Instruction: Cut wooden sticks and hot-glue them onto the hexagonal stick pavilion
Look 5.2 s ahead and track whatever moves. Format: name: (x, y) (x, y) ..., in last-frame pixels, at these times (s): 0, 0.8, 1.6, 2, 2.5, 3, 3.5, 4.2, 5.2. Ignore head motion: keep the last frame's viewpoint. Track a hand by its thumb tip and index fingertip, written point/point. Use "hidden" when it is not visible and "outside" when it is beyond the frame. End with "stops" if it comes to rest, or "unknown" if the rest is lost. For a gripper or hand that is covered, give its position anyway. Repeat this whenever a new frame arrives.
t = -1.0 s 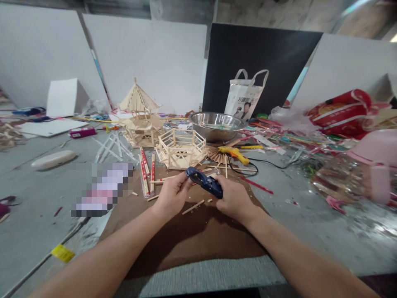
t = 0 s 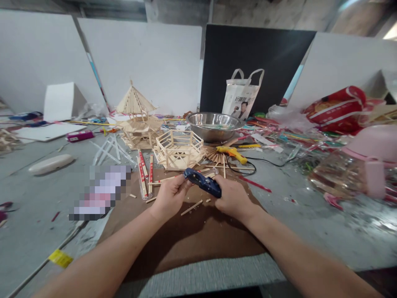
blue-handled cutters: (208, 184) (206, 182) (209, 186) (208, 184) (213, 175) (225, 168) stops
thin wooden stick: (184, 182) hidden hidden hidden (186, 175) (176, 142) (182, 144) stops
left hand: (191, 181)/(192, 187) (192, 178)/(187, 191) (192, 187)/(192, 195) (193, 183)/(194, 191) (189, 177)/(188, 179) (173, 145)/(173, 147) (182, 147)/(180, 146) (182, 149)/(180, 147) (184, 150)/(179, 149)
right hand: (215, 195)/(210, 181) (214, 192)/(211, 184) (218, 197)/(211, 187) (215, 192)/(214, 186) (218, 185)/(215, 170) (224, 176)/(224, 165) stops

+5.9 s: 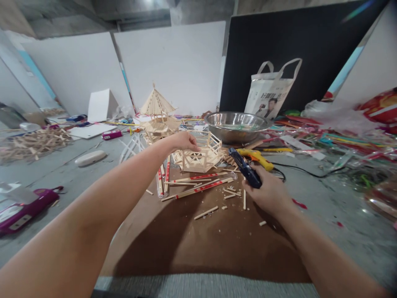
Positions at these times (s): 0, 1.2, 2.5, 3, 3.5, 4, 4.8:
blue-handled cutters: (250, 173) (250, 173) (283, 184) (277, 192) stops
yellow hot glue gun: (256, 156) (256, 156) (256, 156) (256, 156) (263, 141) (277, 131) (279, 140)
thin wooden stick: (200, 147) (199, 147) (213, 190) (211, 186) (204, 181) stops
left hand: (200, 152)/(194, 150) (198, 151)/(194, 150) (208, 192)/(207, 197) (206, 193)/(203, 202) (206, 185)/(204, 195) (207, 184)/(204, 192) (207, 183)/(204, 191)
right hand: (246, 181)/(245, 171) (245, 181)/(245, 171) (259, 183)/(279, 177) (267, 161)/(271, 163) (273, 151)/(274, 146) (275, 140)/(274, 137) (270, 155)/(270, 159)

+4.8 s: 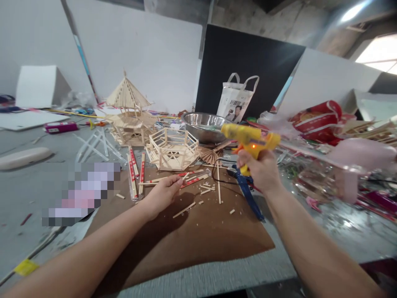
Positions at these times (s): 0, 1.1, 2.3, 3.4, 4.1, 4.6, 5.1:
yellow hot glue gun: (249, 141) (221, 178) (220, 177) (226, 153) (227, 157) stops
short wooden stick piece: (232, 212) (232, 212) (232, 212) (232, 212) (232, 211) (207, 171) (195, 172)
right hand: (240, 153)/(240, 157) (213, 189)/(209, 181) (213, 190)/(209, 181) (220, 153)/(222, 154) (235, 211)/(232, 210) (207, 176)/(207, 177) (195, 177)/(197, 176)

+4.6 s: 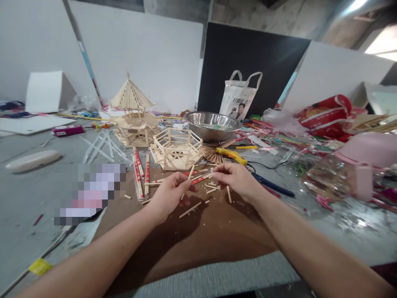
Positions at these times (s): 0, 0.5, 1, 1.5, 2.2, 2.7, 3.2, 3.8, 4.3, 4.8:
thin wooden stick: (189, 179) (192, 180) (193, 180) (185, 174) (185, 176) (192, 182) (196, 188) (196, 189) (197, 190) (194, 186)
short wooden stick piece: (213, 170) (201, 172) (200, 173) (213, 194) hidden hidden hidden hidden hidden hidden
short wooden stick piece: hidden hidden hidden hidden hidden (213, 168) (202, 178) (201, 178) (201, 179) (197, 174)
left hand: (193, 180)/(190, 184) (197, 183)/(193, 188) (199, 185)/(194, 189) (189, 177)/(185, 180) (190, 179)/(187, 181) (196, 184)/(193, 188) (202, 190)/(197, 193) (202, 191)/(197, 196) (201, 191)/(197, 196) (198, 187)/(194, 191)
right hand: (212, 175)/(213, 176) (201, 176)/(202, 175) (198, 177)/(200, 177) (217, 196)/(217, 197) (213, 185)/(213, 186) (214, 171)/(213, 169) (203, 178)/(205, 178) (202, 178)/(206, 178) (201, 179)/(206, 179) (211, 170)/(210, 173)

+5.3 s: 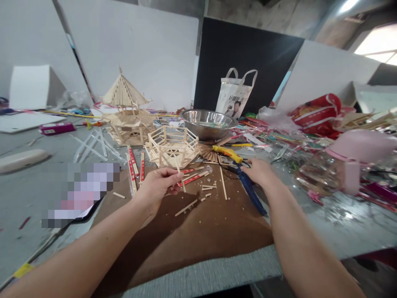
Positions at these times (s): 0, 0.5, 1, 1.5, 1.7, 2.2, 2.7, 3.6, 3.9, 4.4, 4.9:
yellow hot glue gun: (228, 153) (228, 153) (225, 151) (235, 136) (228, 152) (207, 169) stops
thin wooden stick: (181, 176) (171, 168) (175, 172) (167, 166) (167, 164) (169, 167) (171, 169) stops
short wooden stick piece: (178, 164) hidden hidden hidden hidden (164, 155) (167, 156) stops
left hand: (184, 175)/(179, 177) (179, 171)/(175, 174) (178, 169)/(173, 174) (168, 161)/(164, 166) (168, 162)/(165, 167) (171, 164)/(167, 169) (173, 165)/(168, 171) stops

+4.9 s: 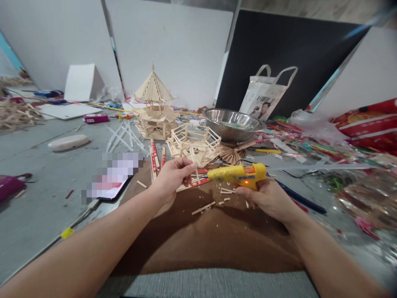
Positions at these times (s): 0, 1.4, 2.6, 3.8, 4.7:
yellow hot glue gun: (241, 175) (254, 148) (250, 158) stops
thin wooden stick: (195, 167) (195, 165) (197, 168) (202, 174) (203, 174)
short wooden stick piece: (193, 154) (192, 152) (193, 155) (200, 162) (201, 161)
left hand: (198, 164)/(193, 169) (197, 163)/(191, 167) (199, 165)/(193, 170) (205, 173)/(200, 176) (206, 174)/(200, 177)
right hand: (235, 188)/(234, 185) (247, 150)/(252, 154) (228, 178)/(229, 178) (206, 187)/(206, 188) (205, 187)/(207, 189)

